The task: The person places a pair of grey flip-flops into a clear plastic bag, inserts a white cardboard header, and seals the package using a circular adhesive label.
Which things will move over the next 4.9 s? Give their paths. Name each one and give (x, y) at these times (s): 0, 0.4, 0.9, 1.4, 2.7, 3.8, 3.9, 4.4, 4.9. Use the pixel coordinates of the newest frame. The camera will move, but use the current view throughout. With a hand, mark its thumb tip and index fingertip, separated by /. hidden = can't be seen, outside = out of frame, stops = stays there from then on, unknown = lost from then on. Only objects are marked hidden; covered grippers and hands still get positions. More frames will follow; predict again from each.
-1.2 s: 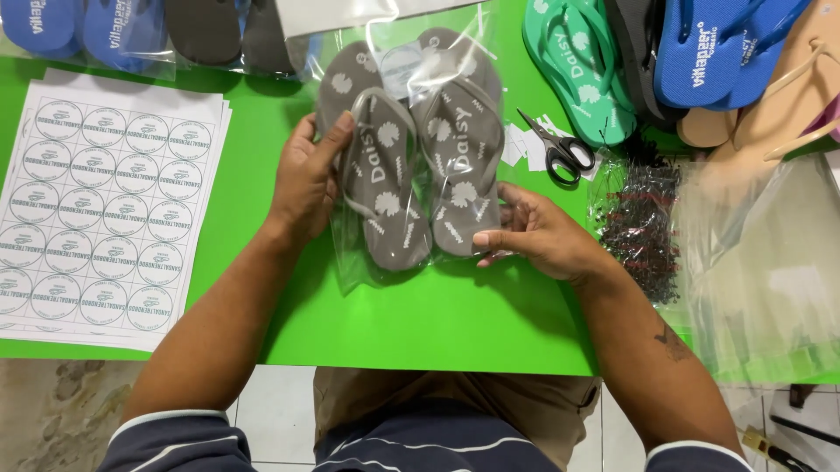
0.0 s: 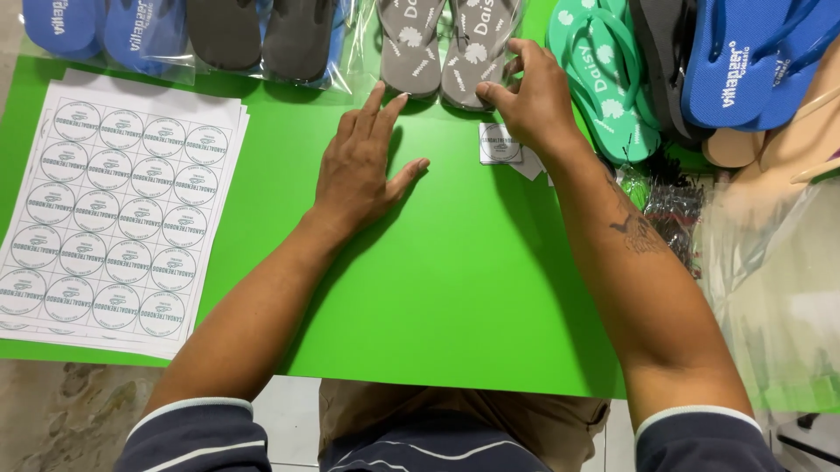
left hand: (424, 162)/(400, 98) (426, 158)/(390, 97) (424, 159)/(395, 92) (424, 160)/(396, 95) (414, 159)/(398, 144) (488, 115)/(463, 60) (488, 116)/(463, 60) (487, 116)/(461, 56) (483, 113)/(462, 64)
right hand: (481, 88)/(510, 46) (480, 78)/(501, 29) (507, 51)/(518, 10) (496, 60)/(513, 26) (479, 267)/(488, 252) (471, 270)/(491, 273) stops

